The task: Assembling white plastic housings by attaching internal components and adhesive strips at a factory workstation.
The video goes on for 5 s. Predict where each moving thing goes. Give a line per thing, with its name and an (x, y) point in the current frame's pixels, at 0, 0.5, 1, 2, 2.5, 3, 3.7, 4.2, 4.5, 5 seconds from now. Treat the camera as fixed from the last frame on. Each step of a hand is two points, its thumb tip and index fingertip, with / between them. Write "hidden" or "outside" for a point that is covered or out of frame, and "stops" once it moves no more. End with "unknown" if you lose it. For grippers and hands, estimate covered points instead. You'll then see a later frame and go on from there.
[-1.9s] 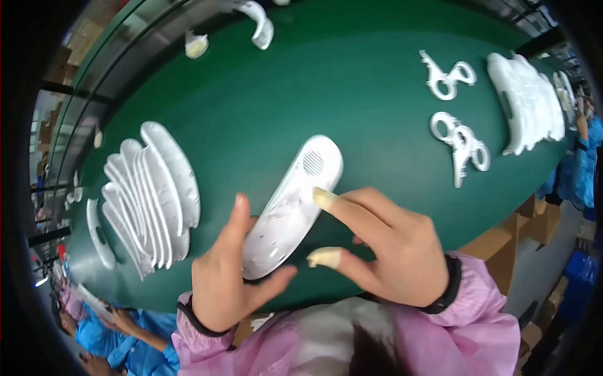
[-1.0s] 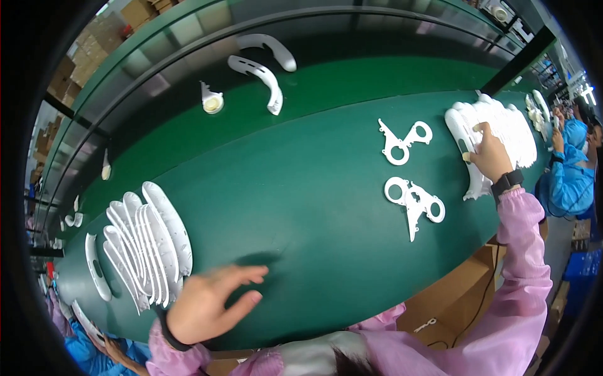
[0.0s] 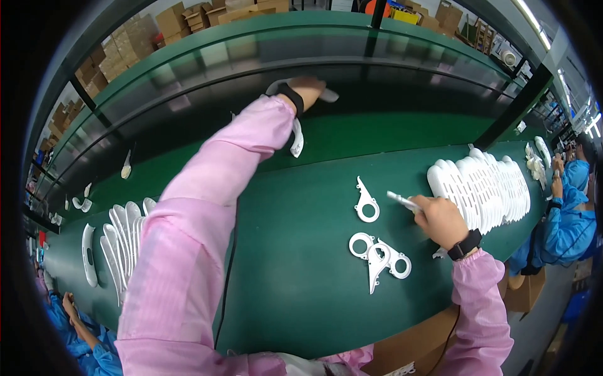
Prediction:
white curved housing shell: (303, 87) (255, 276) (255, 299) (254, 304) (258, 303) (256, 301) (259, 303) (256, 299) (248, 283) (364, 245)
white ring bracket with tail: (405, 202) (383, 273) (312, 303) (295, 302) (294, 301) (290, 293) (303, 303) (300, 292) hidden hidden
left hand: (310, 92)/(318, 90) (275, 298)/(301, 283) (243, 320)/(240, 278) (249, 325)/(257, 288) (246, 324)/(255, 287) (245, 326)/(252, 284) (246, 323)/(252, 290) (247, 317)/(251, 285) (240, 314)/(234, 269) (255, 351)/(269, 331)
right hand: (417, 214)/(413, 203) (388, 275)/(389, 263) (310, 308)/(304, 296) (266, 317)/(278, 299) (282, 309)/(287, 298) (282, 298)/(277, 291) (296, 313)/(288, 299) (297, 305)/(278, 293) (276, 302)/(268, 275) (363, 267)/(381, 209)

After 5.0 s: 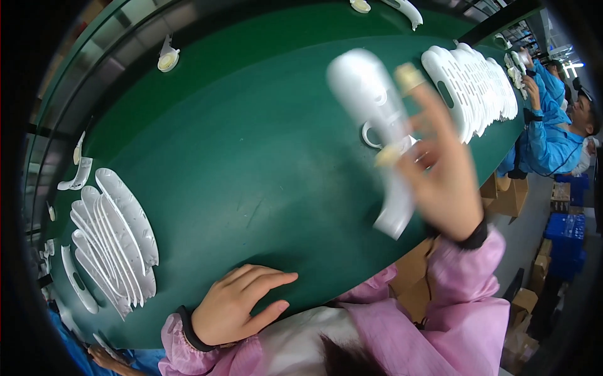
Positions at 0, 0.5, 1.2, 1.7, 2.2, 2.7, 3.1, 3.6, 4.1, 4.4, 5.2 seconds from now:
white curved housing shell: (386, 132) (435, 92) stops
white curved housing shell: (405, 8) (405, 8) (403, 4) (420, 5) (225, 226) (250, 278) (245, 273) (229, 260) (217, 255) (225, 257) (214, 213)
white ring bracket with tail: (365, 87) (365, 87) (365, 87) (365, 87) (365, 87) (355, 83) (272, 224) (256, 239) (246, 238) (251, 235) hidden
left hand: (286, 308)/(293, 277) (285, 293)/(289, 274) (303, 275)/(305, 256) (298, 277)/(301, 260) (239, 254)/(242, 219) (243, 296)/(212, 234) (247, 310)/(228, 246) (240, 299)/(209, 253) (246, 302)/(211, 251) (246, 300)/(234, 248) (230, 277)/(180, 215)
right hand: (389, 160)/(401, 84) (427, 40)/(428, 36) (425, 17)/(431, 28) (427, 24)/(429, 24) (344, 336)/(290, 301) (363, 89)/(367, 88) (307, 233)/(282, 213) (289, 240)/(276, 231) (270, 253)/(257, 237) (262, 292)/(258, 247) (268, 266)/(264, 199)

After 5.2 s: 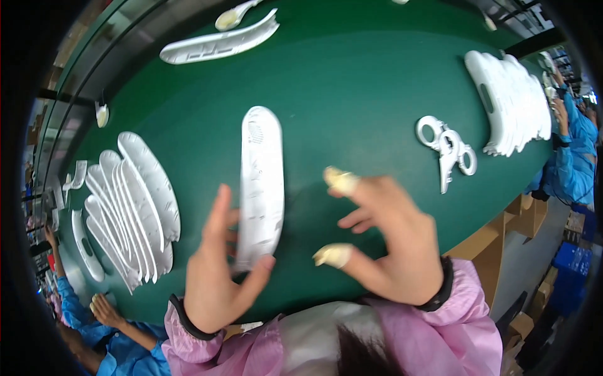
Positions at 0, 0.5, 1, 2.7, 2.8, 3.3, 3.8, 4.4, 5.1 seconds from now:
white curved housing shell: (261, 188) (470, 88) (484, 95) (498, 100) stops
white curved housing shell: (221, 45) (221, 45) hidden (282, 232) (274, 238) (289, 272) (272, 258) (243, 254) (250, 251)
white ring bracket with tail: (449, 155) (449, 155) (449, 155) (400, 195) (385, 208) (344, 235) (313, 243) (284, 233) (292, 230)
left hand: (266, 262)/(219, 187) outside outside/(454, 372) (310, 252)/(265, 179) (305, 260)/(251, 185) (259, 272)/(263, 223) (278, 296)/(247, 236) (271, 289)/(246, 223) (262, 283)/(256, 234)
right hand: (321, 255)/(333, 181) (480, 123)/(485, 74) (495, 116)/(486, 93) (421, 199)/(418, 186) (409, 207)/(403, 196) (370, 249)/(372, 239) (341, 257)/(338, 246) (296, 262)/(301, 235) (317, 258)/(308, 241)

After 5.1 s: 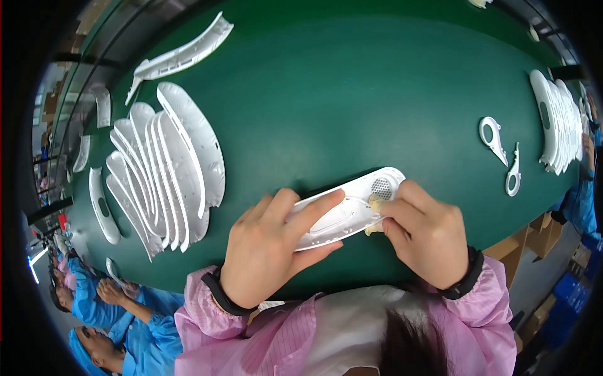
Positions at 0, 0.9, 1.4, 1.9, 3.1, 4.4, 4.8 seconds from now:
white curved housing shell: (341, 211) (515, 116) (545, 119) (517, 117) stops
white curved housing shell: (187, 55) (187, 55) (187, 55) (187, 55) (187, 55) (237, 199) (216, 187)
white ring bracket with tail: (514, 175) (514, 175) (514, 175) (490, 196) hidden hidden hidden
white ring bracket with tail: (493, 138) (493, 138) (493, 138) (493, 138) hidden (439, 169) (429, 165)
left hand: (324, 247)/(332, 195) (341, 270)/(360, 251) (265, 209)/(278, 181) (312, 267)/(322, 205) (213, 321)/(214, 321) (273, 216)/(270, 206) (249, 225)/(237, 186)
right hand: (385, 226)/(383, 208) (524, 145)/(540, 96) (546, 144)/(563, 127) (497, 213)/(500, 186) unknown

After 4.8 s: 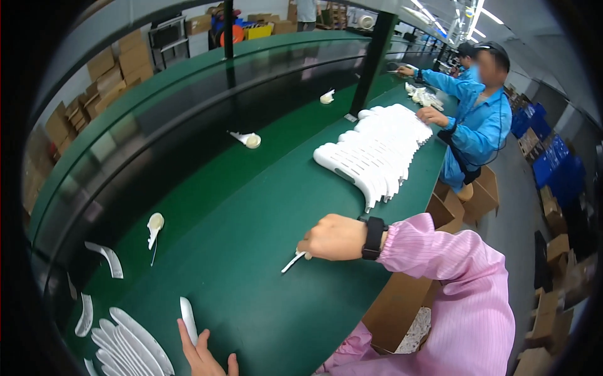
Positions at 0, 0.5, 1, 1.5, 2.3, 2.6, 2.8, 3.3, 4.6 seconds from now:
white curved housing shell: (190, 324) (212, 339) (237, 352) (219, 363) (236, 358) (231, 362) (229, 365) (209, 373) hidden
white curved housing shell: (108, 257) (108, 257) (108, 257) (108, 257) (108, 257) (108, 257) (108, 257) (108, 257) (133, 190)
white ring bracket with tail: (297, 258) (271, 309) (256, 335) (232, 341) (250, 343) (236, 352) (237, 354) hidden hidden
left hand: (228, 357)/(205, 332) (232, 366)/(193, 331) outside/(217, 345) outside/(210, 347) outside/(238, 354) outside/(228, 364) outside/(226, 362) outside unknown
right hand: (315, 256)/(304, 248) (284, 304)/(277, 293) (280, 341)/(283, 337) (262, 348)/(253, 344) (277, 360)/(265, 345) (261, 368)/(254, 357) (261, 369)/(254, 357) outside/(207, 348) (176, 177)/(179, 162)

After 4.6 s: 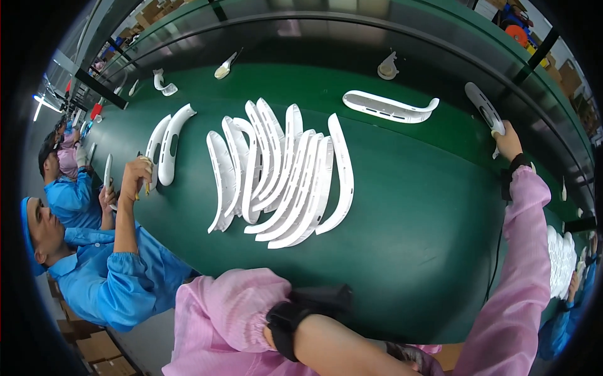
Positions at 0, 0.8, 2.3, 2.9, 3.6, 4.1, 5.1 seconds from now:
white curved housing shell: (485, 107) (397, 102) (380, 194) (380, 194) (380, 194) hidden hidden
white curved housing shell: (391, 109) (400, 119) (409, 177) (403, 174) (401, 189) (387, 189) hidden
left hand: (389, 372)/outside (241, 244)/(253, 219) (344, 281)/(365, 271) (348, 279)/(368, 269) (353, 292)/(380, 284) (341, 306)/(366, 302) (428, 320)/(479, 299)
right hand: (493, 130)/(498, 123) (431, 125)/(430, 97) (398, 201)/(419, 161) (383, 209)/(413, 175) (402, 193)/(403, 173) (440, 246)/(442, 213) (401, 371)/(393, 375)

